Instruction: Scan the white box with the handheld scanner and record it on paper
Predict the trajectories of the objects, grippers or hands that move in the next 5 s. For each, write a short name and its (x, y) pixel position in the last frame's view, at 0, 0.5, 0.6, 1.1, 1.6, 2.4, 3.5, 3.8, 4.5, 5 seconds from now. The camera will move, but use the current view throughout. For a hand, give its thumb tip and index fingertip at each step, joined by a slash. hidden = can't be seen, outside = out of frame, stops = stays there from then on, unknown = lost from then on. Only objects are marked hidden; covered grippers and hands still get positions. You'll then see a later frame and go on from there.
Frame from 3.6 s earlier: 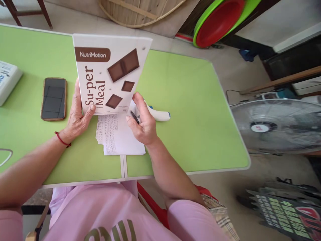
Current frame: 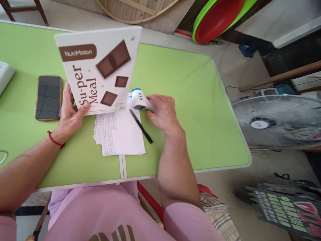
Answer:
white NutriMotion Super Meal box: (100, 70) (116, 69) (109, 67) (108, 65) (108, 65) (108, 65) (118, 66) (117, 64) (117, 62) (119, 67)
black pen: (141, 126) (141, 126) (141, 126) (147, 115) (159, 115) (146, 120) (138, 118) (139, 113) (139, 112) hidden
left hand: (90, 108)/(77, 80) (93, 108)/(81, 81) (93, 108)/(85, 84) (110, 134)/(106, 121) (109, 149)/(110, 121) (110, 129)/(84, 100) (104, 128)/(84, 88) (103, 127)/(82, 88) (100, 124)/(82, 88) (100, 124)/(84, 89)
right hand: (146, 108)/(144, 100) (139, 120)/(140, 121) (137, 122)/(138, 121) (147, 111)/(142, 99) (154, 107)/(151, 106) (136, 109)/(139, 107) (133, 110)/(140, 107) (133, 108)/(139, 102) (131, 109)/(138, 103) (149, 117)/(135, 109)

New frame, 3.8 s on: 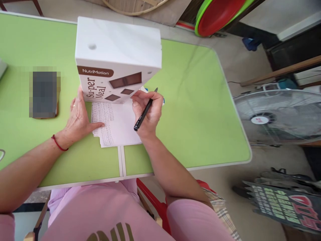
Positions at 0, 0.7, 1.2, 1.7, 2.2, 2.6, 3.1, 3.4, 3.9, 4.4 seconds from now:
black pen: (145, 111) (144, 111) (161, 130) (138, 114) (138, 128) (140, 122) (137, 126) stops
right hand: (135, 105)/(141, 99) (133, 106)/(140, 100) (152, 115)/(137, 106) (115, 115)/(118, 114) (116, 123)/(118, 125) (117, 120)/(119, 122) (116, 121)/(118, 124) stops

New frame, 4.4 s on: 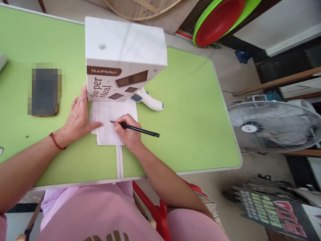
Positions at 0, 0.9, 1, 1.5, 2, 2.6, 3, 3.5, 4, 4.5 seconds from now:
left hand: (102, 125)/(87, 86) (100, 125)/(86, 85) (100, 125)/(86, 85) (102, 125)/(87, 86) (100, 124)/(76, 83) (84, 106)/(85, 103) (86, 106)/(85, 103) (86, 107)/(86, 102) stops

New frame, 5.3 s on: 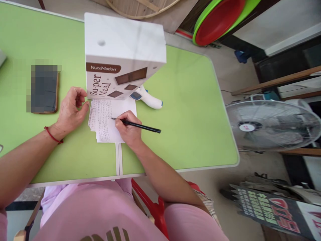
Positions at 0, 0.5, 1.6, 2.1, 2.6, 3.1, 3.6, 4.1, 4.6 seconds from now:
white NutriMotion Super Meal box: (124, 56) (124, 56) (123, 60) (120, 59) (110, 67) (108, 66) (109, 66) (106, 64) (106, 63)
white and blue handheld scanner: (146, 98) (146, 98) (146, 98) (146, 98) (146, 98) (140, 91) (118, 119) (116, 114) (117, 113)
black pen: (136, 125) (140, 125) (134, 132) stops
left hand: (88, 103)/(85, 99) (86, 104)/(85, 98) (91, 108)/(88, 83) (97, 113)/(87, 77) (95, 108)/(80, 79) (94, 106)/(78, 76) (93, 106)/(79, 75) (93, 104)/(81, 72) (92, 104)/(81, 72)
right hand: (118, 120)/(118, 123) (119, 118)/(120, 121) (130, 102)/(130, 87) (125, 105)/(128, 87) (124, 107)/(125, 89) (138, 98)/(145, 88) (108, 132)/(110, 131) (106, 125)/(109, 126) (108, 126)/(110, 126)

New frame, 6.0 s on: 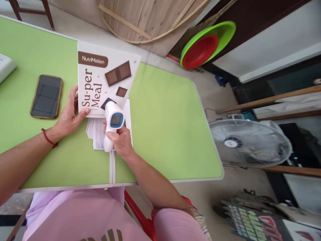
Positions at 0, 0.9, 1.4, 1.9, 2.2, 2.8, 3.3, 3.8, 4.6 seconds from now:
white NutriMotion Super Meal box: (106, 80) (108, 84) (111, 87) (114, 91) (116, 92) (112, 87) (114, 86) (116, 83) (116, 83)
white and blue handheld scanner: (113, 123) (144, 108) (138, 111) (139, 116) stops
black pen: (128, 144) (128, 144) (128, 144) (126, 133) (127, 137) (122, 135) (126, 133) (139, 137) (132, 133)
right hand: (105, 132)/(106, 131) (126, 122)/(127, 118) (132, 113)/(135, 105) (115, 129)/(122, 123) (115, 131)/(121, 123) (111, 129)/(116, 121) (119, 128)/(119, 119) (134, 130)/(133, 117) (114, 128)/(115, 131)

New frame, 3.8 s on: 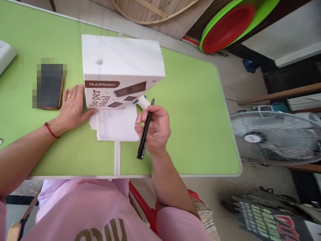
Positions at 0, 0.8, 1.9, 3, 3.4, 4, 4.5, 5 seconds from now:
black pen: (146, 129) (138, 125) (133, 128) (135, 127) stops
left hand: (98, 112)/(91, 89) (103, 122)/(90, 85) stops
right hand: (140, 122)/(139, 107) (118, 120)/(120, 123) (117, 121)/(118, 125) (119, 121)/(119, 124) stops

